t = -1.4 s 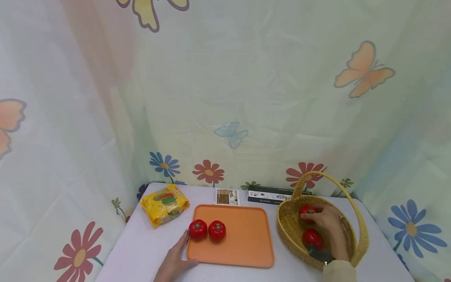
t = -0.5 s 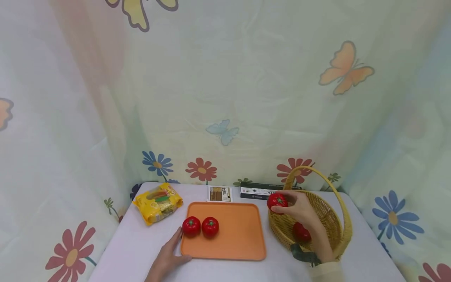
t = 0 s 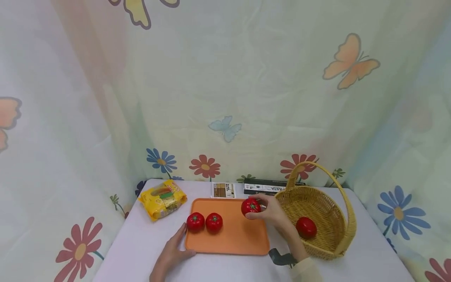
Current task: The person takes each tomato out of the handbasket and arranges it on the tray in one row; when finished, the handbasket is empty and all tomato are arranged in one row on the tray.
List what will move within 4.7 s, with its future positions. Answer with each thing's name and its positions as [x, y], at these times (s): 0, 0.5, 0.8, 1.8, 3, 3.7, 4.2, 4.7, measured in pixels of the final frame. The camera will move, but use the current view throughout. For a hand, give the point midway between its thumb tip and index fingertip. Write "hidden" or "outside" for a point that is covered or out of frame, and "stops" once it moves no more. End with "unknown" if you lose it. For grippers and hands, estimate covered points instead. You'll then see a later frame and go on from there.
red tomato: [251, 208] [237, 217] [234, 220] stops
right hand: [257, 206] [244, 214] [241, 217] [239, 220] [239, 220] [261, 214] [301, 197] [305, 207]

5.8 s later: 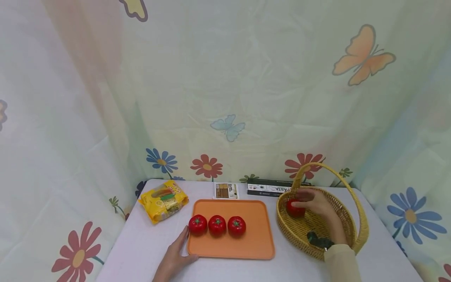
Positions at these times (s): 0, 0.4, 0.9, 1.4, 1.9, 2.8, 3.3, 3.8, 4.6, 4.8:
red tomato: [296, 208] [296, 207] [295, 208] [295, 207] [294, 208] [293, 202] [283, 197] [272, 202] [269, 207] [266, 213]
right hand: [304, 198] [304, 200] [304, 206] [304, 206] [303, 205] [303, 199] [293, 194] [279, 199] [276, 205] [271, 209]

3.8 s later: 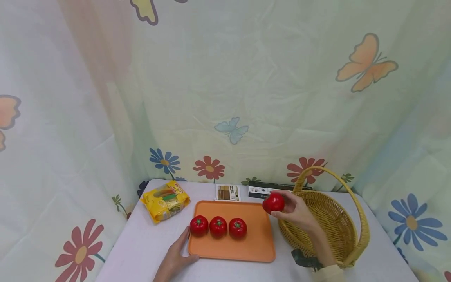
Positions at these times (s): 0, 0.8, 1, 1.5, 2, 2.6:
red tomato: [273, 204] [271, 209] [268, 215] [262, 224] [259, 228] [258, 228]
right hand: [281, 201] [278, 207] [272, 211] [265, 222] [262, 226] [260, 226]

